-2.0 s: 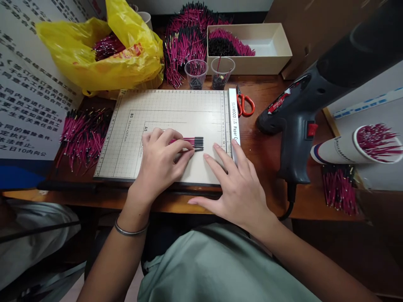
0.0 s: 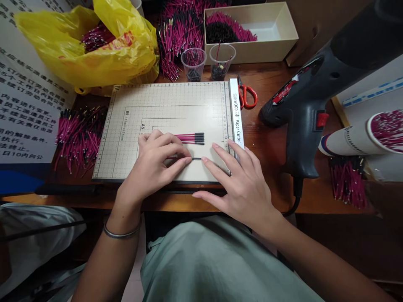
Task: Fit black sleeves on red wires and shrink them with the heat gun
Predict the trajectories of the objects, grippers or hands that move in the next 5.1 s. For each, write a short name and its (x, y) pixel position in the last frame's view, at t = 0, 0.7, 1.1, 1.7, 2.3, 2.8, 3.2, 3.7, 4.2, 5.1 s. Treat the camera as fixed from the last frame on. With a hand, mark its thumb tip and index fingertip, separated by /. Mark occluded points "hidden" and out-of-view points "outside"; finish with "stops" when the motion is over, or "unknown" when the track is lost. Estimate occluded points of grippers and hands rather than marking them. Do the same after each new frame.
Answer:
red wire with black sleeve: hidden hidden hidden (194, 144) (196, 157) stops
left hand: (190, 155)/(188, 159) (191, 154)/(189, 160) (193, 160)/(191, 164) (191, 146)/(189, 152) (193, 156)/(191, 158) stops
right hand: (194, 191)/(203, 160) (193, 193)/(203, 161) (194, 189)/(211, 151) (194, 187)/(211, 146) (197, 191)/(206, 158) (197, 190)/(205, 160) (197, 188)/(206, 160) (197, 189)/(206, 161) (197, 187)/(209, 159) (199, 184)/(209, 160)

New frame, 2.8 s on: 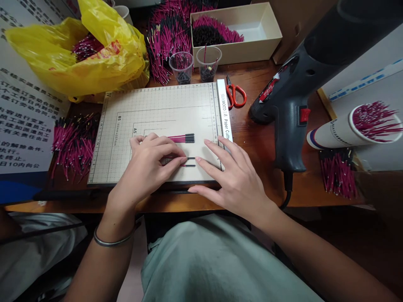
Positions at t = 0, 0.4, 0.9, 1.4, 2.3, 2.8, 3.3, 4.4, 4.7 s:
left hand: (186, 156)/(183, 162) (183, 156)/(181, 162) (184, 157)/(182, 162) (184, 157)/(182, 164) (184, 158)/(182, 163) (179, 148)/(177, 154) (181, 155)/(179, 162) stops
right hand: (189, 189)/(197, 160) (190, 188)/(197, 160) (189, 188)/(197, 161) (189, 186)/(200, 158) (191, 184)/(200, 160) (197, 151)/(192, 137) (203, 188)/(203, 152) (196, 193)/(197, 160) (196, 193)/(197, 161)

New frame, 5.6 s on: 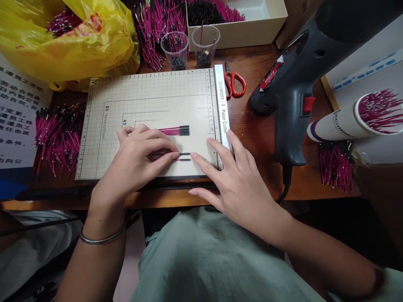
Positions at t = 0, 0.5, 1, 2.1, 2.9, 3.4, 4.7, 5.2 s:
red wire with black sleeve: hidden (181, 135) (182, 138) (180, 146) stops
left hand: (179, 149)/(175, 157) (175, 131)/(175, 138) (179, 135)/(177, 142) (177, 143)/(175, 150) stops
right hand: (191, 187)/(193, 154) (186, 175)/(195, 136) (185, 176)/(193, 141) (185, 179)/(191, 148) stops

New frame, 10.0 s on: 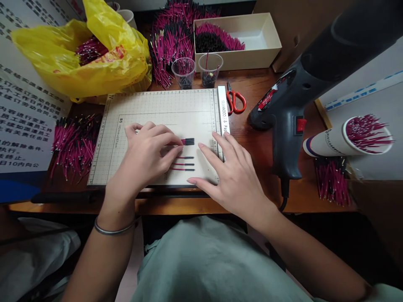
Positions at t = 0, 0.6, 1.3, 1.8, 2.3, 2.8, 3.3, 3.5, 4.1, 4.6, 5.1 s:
red wire with black sleeve: (185, 144) (187, 145) (186, 151) (186, 150) (187, 150) (186, 150) (187, 150) (187, 151) (179, 150) stops
left hand: (181, 144)/(180, 150) (185, 142)/(183, 148) (183, 149)/(182, 154) (183, 148)/(182, 153) (183, 148)/(182, 154) (183, 148)/(182, 154) (183, 148)/(181, 154) (183, 148)/(180, 153) outside/(155, 2) (191, 118)/(185, 125) (185, 138)/(182, 143)
right hand: (188, 179)/(198, 145) (187, 178)/(196, 146) (188, 183)/(196, 153) (188, 183)/(196, 153) (187, 183)/(195, 153) (187, 181)/(196, 153) (189, 181)/(197, 151) (189, 181)/(197, 150) (195, 163)/(195, 132) (192, 180)/(200, 139) (189, 184)/(196, 143)

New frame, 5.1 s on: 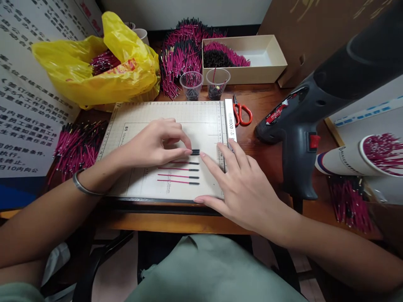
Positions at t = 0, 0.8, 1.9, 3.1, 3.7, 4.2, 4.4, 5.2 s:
right hand: (192, 199)/(201, 154) (193, 195)/(202, 154) (199, 192)/(201, 156) (201, 189)/(202, 156) (201, 189)/(201, 157) (200, 187)/(203, 152) (199, 184)/(205, 150) (200, 179)/(200, 150)

